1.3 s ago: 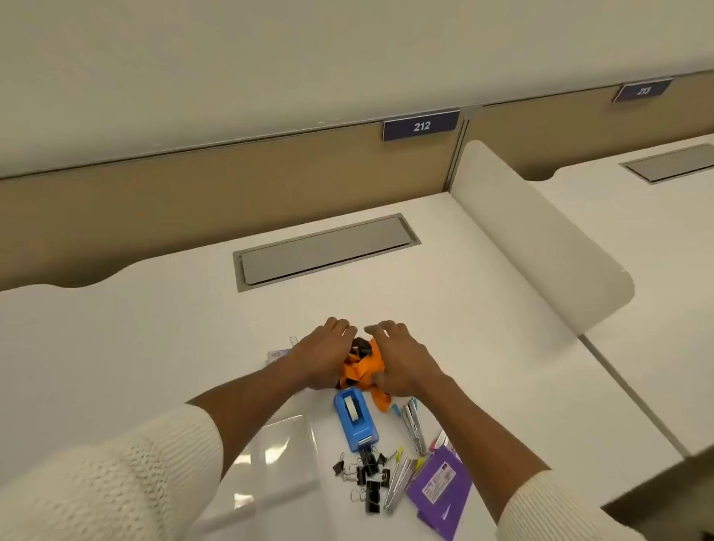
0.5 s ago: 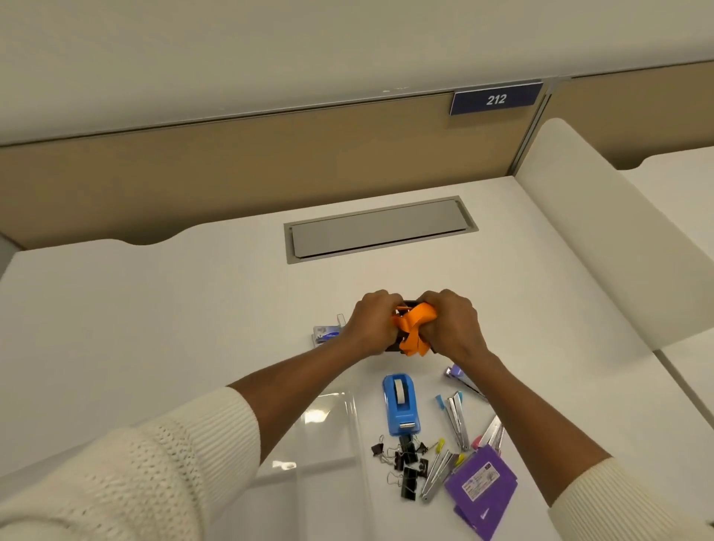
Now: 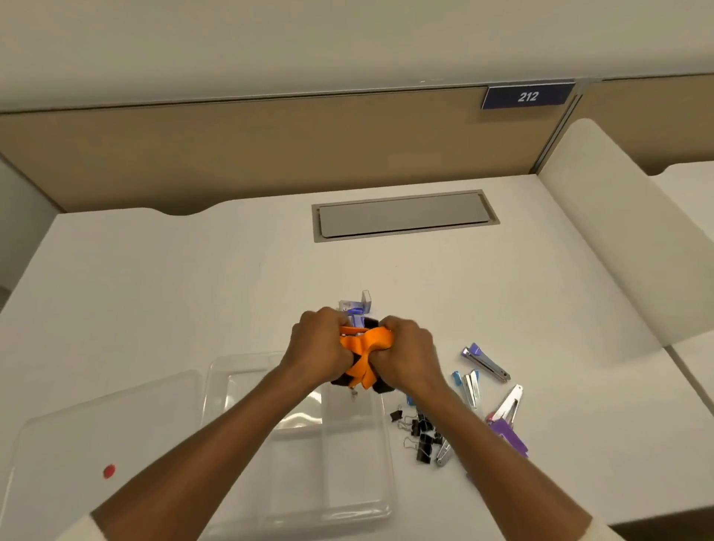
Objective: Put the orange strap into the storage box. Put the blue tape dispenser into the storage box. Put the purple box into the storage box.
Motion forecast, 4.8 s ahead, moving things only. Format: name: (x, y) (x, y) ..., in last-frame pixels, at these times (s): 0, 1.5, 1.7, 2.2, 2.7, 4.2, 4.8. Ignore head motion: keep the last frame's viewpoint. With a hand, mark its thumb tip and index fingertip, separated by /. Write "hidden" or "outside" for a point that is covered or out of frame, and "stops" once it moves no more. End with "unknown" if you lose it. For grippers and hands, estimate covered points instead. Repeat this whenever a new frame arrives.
orange strap: (363, 354) (354, 384) (358, 381) (358, 387) (358, 390) (351, 382) (351, 382)
blue tape dispenser: (420, 370) (420, 370) (420, 370) (414, 369) (367, 461) (352, 471) (352, 471)
flat purple boxes: (509, 436) (509, 436) (509, 436) (509, 436) (509, 436) (497, 460) (507, 460)
left hand: (349, 349)/(350, 340) (337, 396)/(337, 377) (348, 396)/(355, 379) (342, 400)/(347, 393) (351, 393)/(354, 386) (483, 465)/(478, 436) (498, 490)/(493, 442)
right hand: (373, 351)/(370, 337) (389, 366)/(384, 358) (425, 363)/(429, 340) (408, 383)/(423, 350) (349, 466)/(372, 418) (513, 459)/(542, 470) (495, 452)/(522, 455)

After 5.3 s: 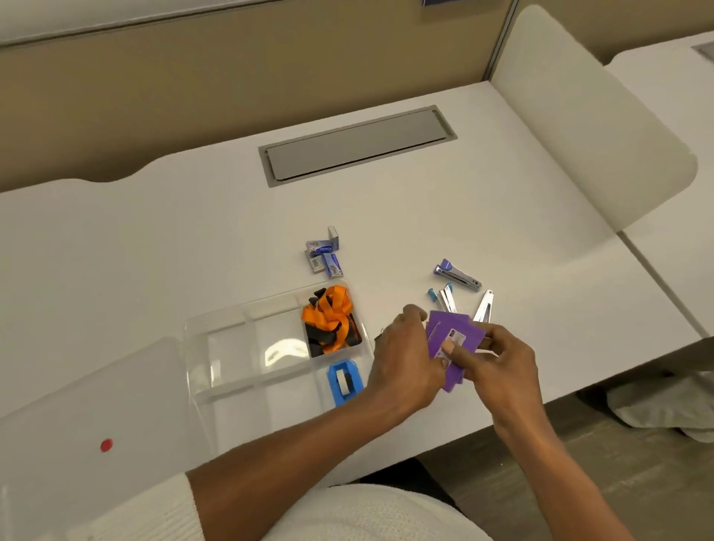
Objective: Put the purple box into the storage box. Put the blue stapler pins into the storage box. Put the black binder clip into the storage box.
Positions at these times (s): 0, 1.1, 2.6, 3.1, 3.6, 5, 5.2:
flat purple boxes: (453, 345) (270, 331) (279, 332) stops
small blue staple pin boxes: (325, 254) (325, 254) (333, 239) (298, 374) (303, 402) (313, 411) (313, 411)
black binder clips: (398, 346) (398, 346) (398, 346) (398, 346) (398, 346) (413, 326) (413, 320)
left hand: (450, 355)/(418, 312) (275, 341)/(264, 330) (319, 252)/(308, 236) (284, 402)/(271, 374) (301, 417)/(286, 393) (406, 325)/(405, 314) (406, 321)/(403, 312)
right hand: (442, 340)/(463, 324) (266, 331)/(284, 308) (338, 232)/(351, 221) (285, 365)/(298, 349) (307, 389)/(311, 387) (416, 343)/(413, 315) (416, 337)/(411, 312)

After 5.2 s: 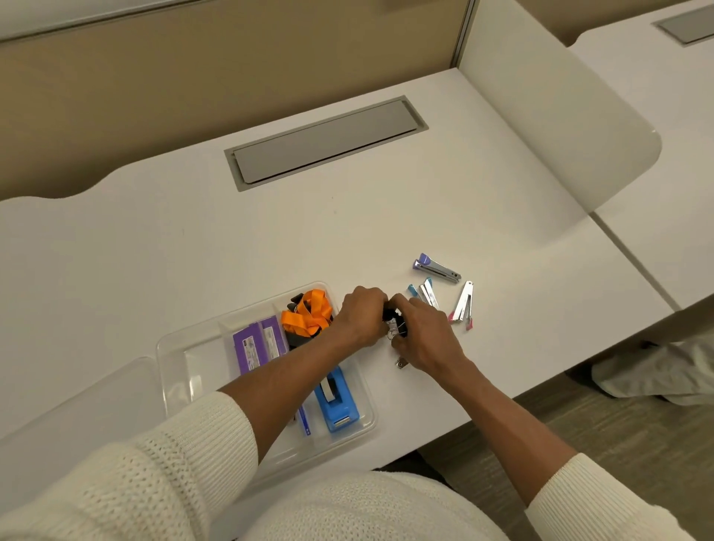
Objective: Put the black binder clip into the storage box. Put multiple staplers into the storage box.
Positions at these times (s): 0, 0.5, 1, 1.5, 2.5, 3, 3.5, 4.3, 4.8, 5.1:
black binder clips: (394, 319) (378, 299) (230, 395) (208, 447) hidden hidden hidden hidden (206, 447) (206, 447)
purple- and blue-tipped metal staplers: (432, 280) (432, 280) (432, 280) (432, 280) (432, 280) (441, 291) (436, 301) (263, 286) (182, 358) (173, 370)
yellow- and pink-tipped metal staplers: (462, 306) (462, 306) (462, 306) (462, 306) (438, 328) (471, 327) (468, 302) (402, 305) (259, 368) (262, 388)
left hand: (388, 321)/(384, 311) (364, 299)/(362, 287) (219, 404)/(212, 389) (209, 468)/(194, 430) (401, 318)/(401, 295) (416, 318)/(427, 295) (432, 307)/(432, 292) (284, 294)/(260, 300) (198, 358)/(183, 364) (211, 358)/(196, 351)
right hand: (398, 336)/(392, 310) (375, 317)/(372, 289) (221, 412)/(219, 386) (216, 442)/(203, 412) (396, 334)/(448, 328) (466, 346)/(483, 331) (451, 299)/(484, 294) (376, 298)/(385, 288) (220, 369)/(232, 356) (223, 387)/(244, 366)

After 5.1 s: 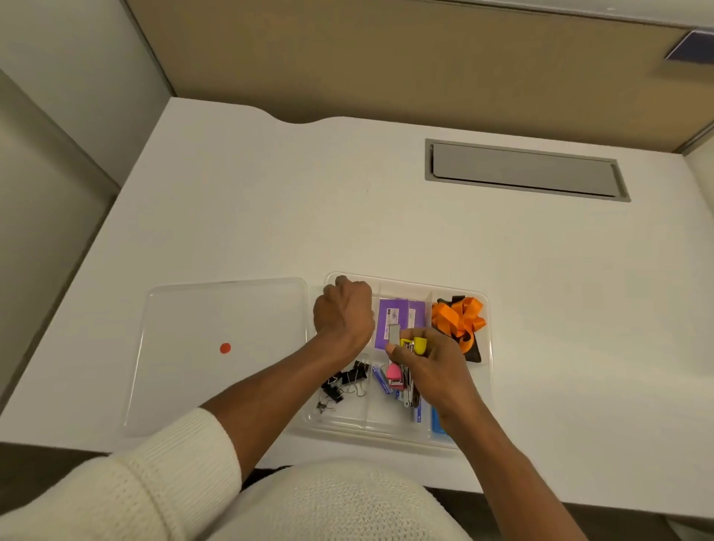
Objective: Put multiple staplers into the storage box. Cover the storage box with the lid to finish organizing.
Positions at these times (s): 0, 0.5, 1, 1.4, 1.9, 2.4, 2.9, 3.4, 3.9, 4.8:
yellow- and pink-tipped metal staplers: (402, 359) (365, 313) (339, 306) (337, 311) stops
clear plastic lid with red dot: (225, 348) (225, 348) (225, 348) (225, 348) (225, 348) (225, 348) (225, 348) (225, 348) (222, 348) (183, 316)
left hand: (368, 310)/(355, 297) (322, 306)/(307, 315) (318, 316)/(313, 323) (316, 315)/(310, 322) (312, 317)/(310, 323) (308, 321)/(310, 322) (311, 324)/(310, 320) (291, 314)/(279, 330) (175, 341)/(126, 347) (140, 294)/(98, 306)
right hand: (390, 342)/(403, 333) (357, 306)/(373, 296) (336, 292)/(354, 285) (350, 305)/(357, 293) (416, 316)/(445, 292) (438, 321)/(443, 319) (410, 351)/(437, 307) (348, 340)/(359, 322) (248, 356)/(277, 325) (199, 306)/(248, 267)

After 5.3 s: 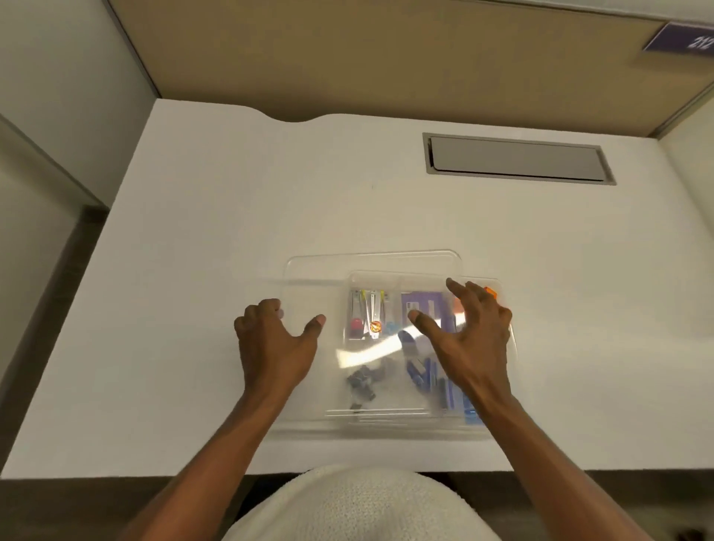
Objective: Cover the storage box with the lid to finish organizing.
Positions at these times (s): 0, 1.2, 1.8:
clear plastic lid with red dot: (375, 328) (431, 344) (429, 342)
left hand: (318, 315)/(279, 305) (398, 342)/(340, 313) (406, 308)/(361, 260)
right hand: (413, 311)/(447, 280) (458, 358)/(499, 309) (461, 316)/(496, 272)

